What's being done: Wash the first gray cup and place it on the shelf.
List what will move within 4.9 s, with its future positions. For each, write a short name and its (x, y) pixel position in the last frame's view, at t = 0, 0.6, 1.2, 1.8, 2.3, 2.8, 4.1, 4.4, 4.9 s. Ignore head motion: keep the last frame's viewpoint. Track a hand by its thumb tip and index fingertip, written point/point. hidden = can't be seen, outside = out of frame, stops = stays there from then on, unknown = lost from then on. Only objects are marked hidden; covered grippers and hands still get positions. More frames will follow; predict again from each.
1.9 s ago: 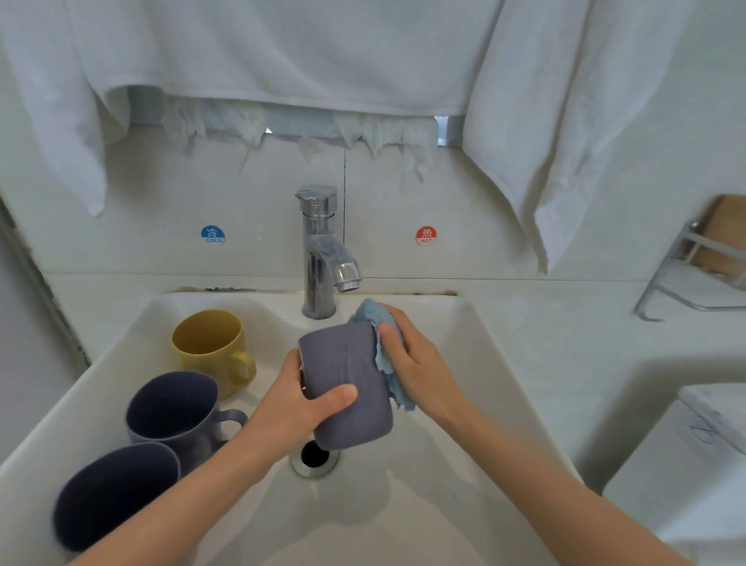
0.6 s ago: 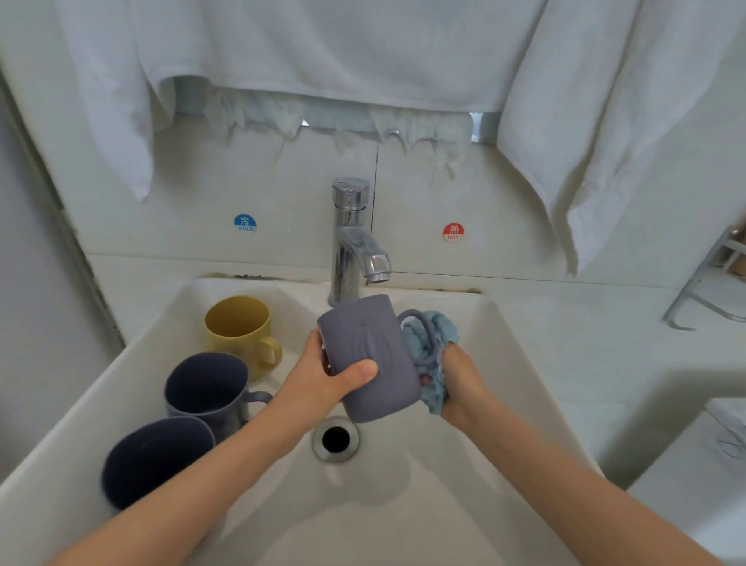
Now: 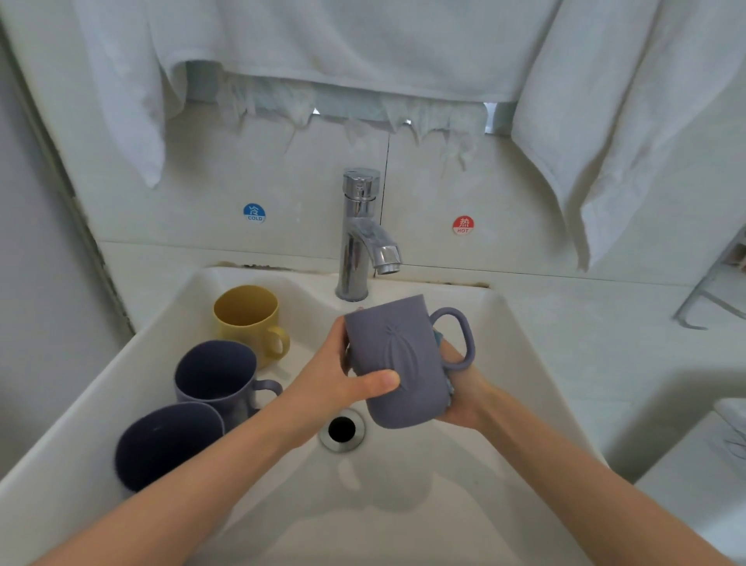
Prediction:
gray-purple mug: (397, 362) (376, 346) (375, 349) (476, 355) (490, 368) (491, 357) outside outside outside
blue cloth: (444, 364) (399, 412) (460, 329) (547, 357) (544, 365) (543, 370) (528, 357) stops
left hand: (404, 380)/(379, 314) (389, 375)/(353, 293) (389, 368)/(351, 304) (499, 384)/(461, 304) (516, 404)/(481, 311) (514, 384)/(478, 306) outside outside outside
right hand: (416, 325)/(396, 347) (386, 353)/(365, 384) (457, 296)/(445, 314) (562, 309)/(550, 328) (516, 333)/(554, 317) (541, 339)/(549, 321) outside outside outside

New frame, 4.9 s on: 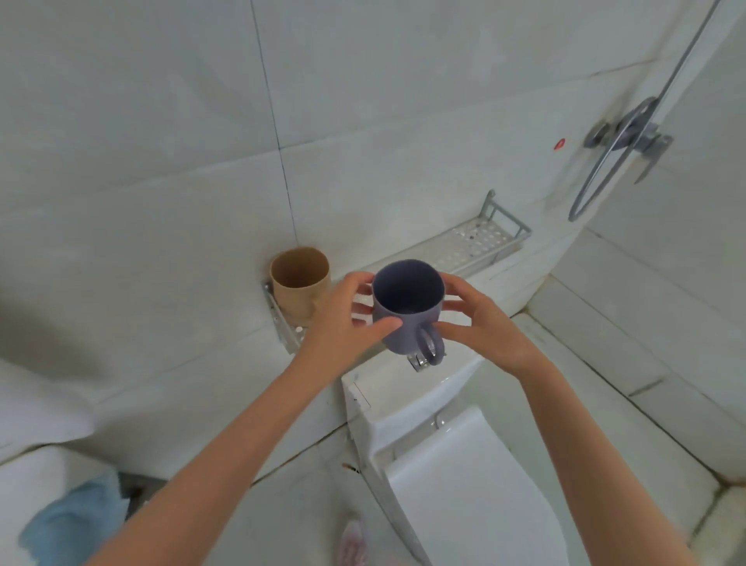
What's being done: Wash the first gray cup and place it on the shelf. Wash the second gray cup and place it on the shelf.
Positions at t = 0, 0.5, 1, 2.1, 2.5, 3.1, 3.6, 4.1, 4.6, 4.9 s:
gray-purple mug: (408, 306) (366, 255) (353, 266) (330, 294) (330, 294) hidden hidden hidden hidden hidden
left hand: (401, 315)/(381, 275) (356, 254)/(340, 222) (343, 277)/(328, 254) outside outside outside outside outside outside outside
right hand: (426, 326)/(422, 277) (381, 265)/(379, 228) (365, 275)/(363, 239) (277, 554)/(246, 531) outside outside outside outside outside outside

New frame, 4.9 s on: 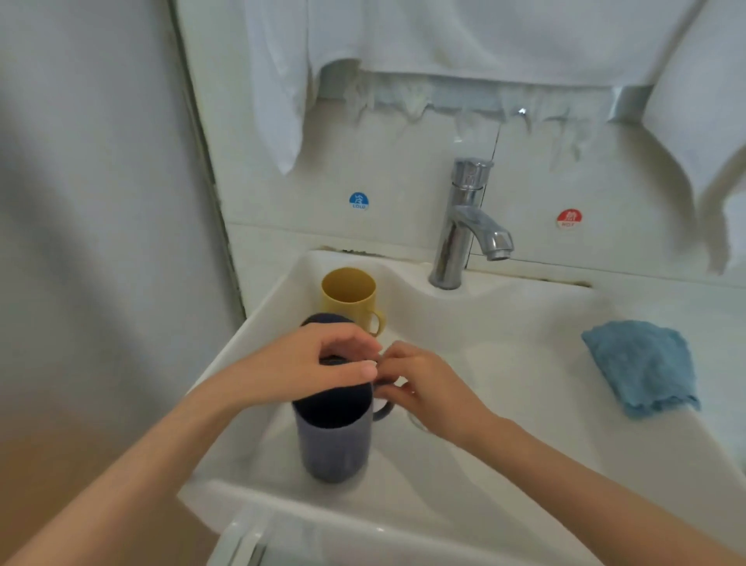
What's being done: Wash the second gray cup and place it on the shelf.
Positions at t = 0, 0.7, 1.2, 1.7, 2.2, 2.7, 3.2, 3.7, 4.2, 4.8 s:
gray-purple mug with white label: (333, 426) (457, 344) (473, 339) (472, 341) (475, 343) (473, 351) (479, 346) (465, 322) (461, 325) (457, 325)
left hand: (383, 374)/(387, 346) (458, 187)/(447, 183) (477, 151)/(498, 170) (479, 138)/(494, 164) (479, 129)/(497, 156) (453, 134)/(490, 177) (484, 349)/(477, 341) (449, 338)/(458, 300) stops
right hand: (369, 387)/(360, 385) (497, 322)/(486, 318) (515, 314)/(498, 311) (512, 316)/(499, 314) (514, 318)/(502, 314) (510, 317)/(502, 324) (488, 327)/(479, 322) (530, 312)/(510, 291) (482, 364)/(458, 306) (478, 356)/(458, 300)

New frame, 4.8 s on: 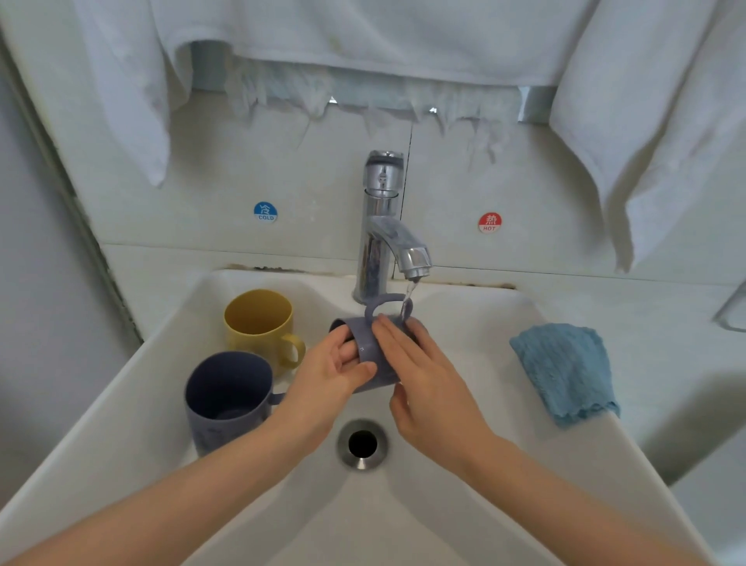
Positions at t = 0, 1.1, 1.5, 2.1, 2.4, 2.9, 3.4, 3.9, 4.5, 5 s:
gray-purple mug with white label: (380, 352) (385, 361) (386, 362) (383, 354) (394, 360) (396, 358) (389, 354) (394, 359) (390, 355) (392, 353)
left hand: (373, 369)/(379, 323) (377, 369)/(385, 331) (377, 372)/(383, 331) (372, 357)/(379, 325) (376, 372)/(390, 342) (378, 370)/(392, 339) (372, 356)/(384, 327) (389, 355)/(396, 341) (383, 365)/(397, 333) (380, 349)/(395, 330)
right hand: (404, 385)/(380, 323) (425, 385)/(402, 320) (425, 378)/(400, 330) (385, 391)/(393, 332) (367, 393)/(344, 345) (364, 401)/(352, 345) (361, 409)/(358, 337) (422, 384)/(406, 315) (390, 400)/(351, 332) (395, 406)/(363, 326)

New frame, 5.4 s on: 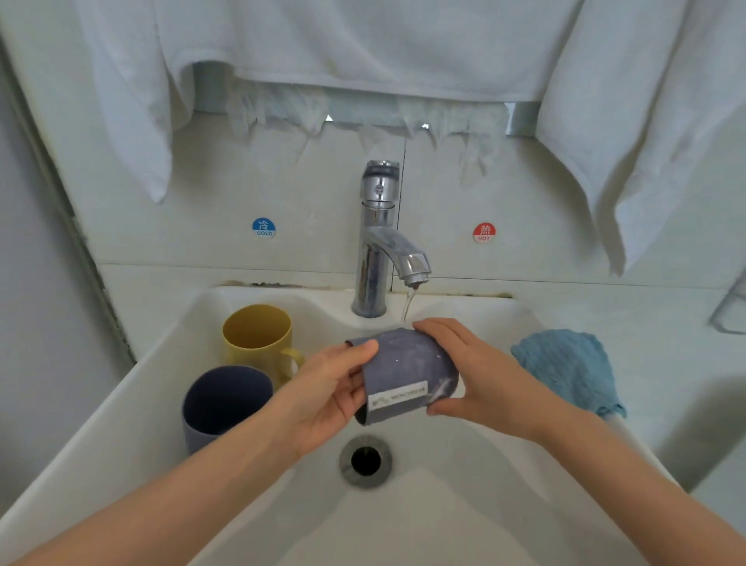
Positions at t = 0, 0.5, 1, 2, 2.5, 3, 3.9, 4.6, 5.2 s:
gray-purple mug with white label: (403, 373) (390, 373) (395, 373) (390, 381) (392, 376) (392, 367) (400, 358) (381, 361) (382, 360)
left hand: (383, 342)/(399, 338) (393, 393)/(396, 350) (392, 390)/(396, 348) (386, 382)/(397, 351) (387, 375)/(397, 346) (384, 369)/(394, 337) (385, 389)/(388, 336) (375, 387)/(384, 348) (381, 387)/(391, 347)
right hand: (418, 408)/(409, 320) (418, 417)/(389, 344) (397, 403)/(356, 341) (406, 398)/(368, 333) (397, 369)/(386, 324) (376, 374)/(398, 314) (418, 384)/(419, 315) (393, 403)/(369, 329) (387, 419)/(362, 330)

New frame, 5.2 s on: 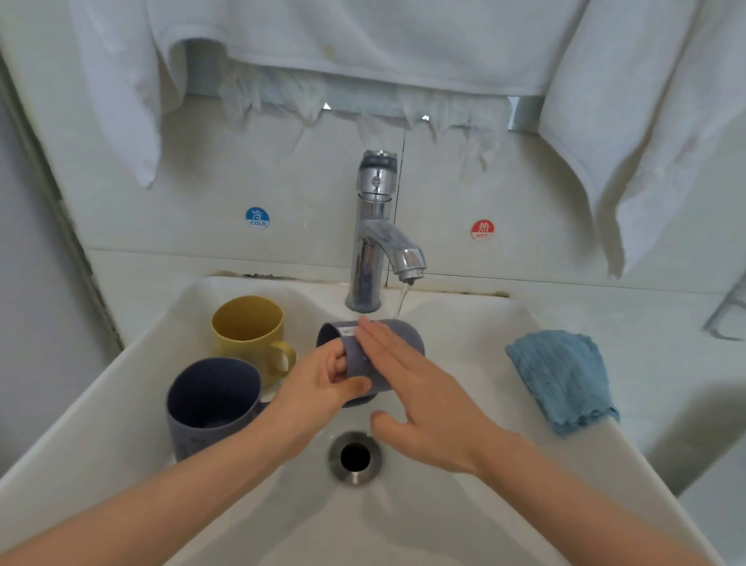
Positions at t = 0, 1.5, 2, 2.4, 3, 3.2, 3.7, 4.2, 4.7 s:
gray-purple mug with white label: (373, 356) (371, 370) (376, 370) (380, 369) (400, 358) (392, 362) (382, 363) (379, 367) (381, 361)
left hand: (371, 384)/(383, 343) (379, 386)/(385, 349) (376, 390)/(393, 359) (379, 392)/(397, 361) (391, 405)/(398, 340) (377, 389)/(390, 338) (362, 377)/(380, 339) (357, 365)/(376, 339) (356, 356)/(375, 333)
right hand: (376, 417)/(354, 325) (385, 408)/(373, 325) (367, 406)/(350, 332) (361, 409)/(354, 325) (415, 382)/(418, 316) (418, 354)/(419, 314) (396, 353)/(395, 306) (397, 356)/(394, 312) (360, 381)/(348, 337)

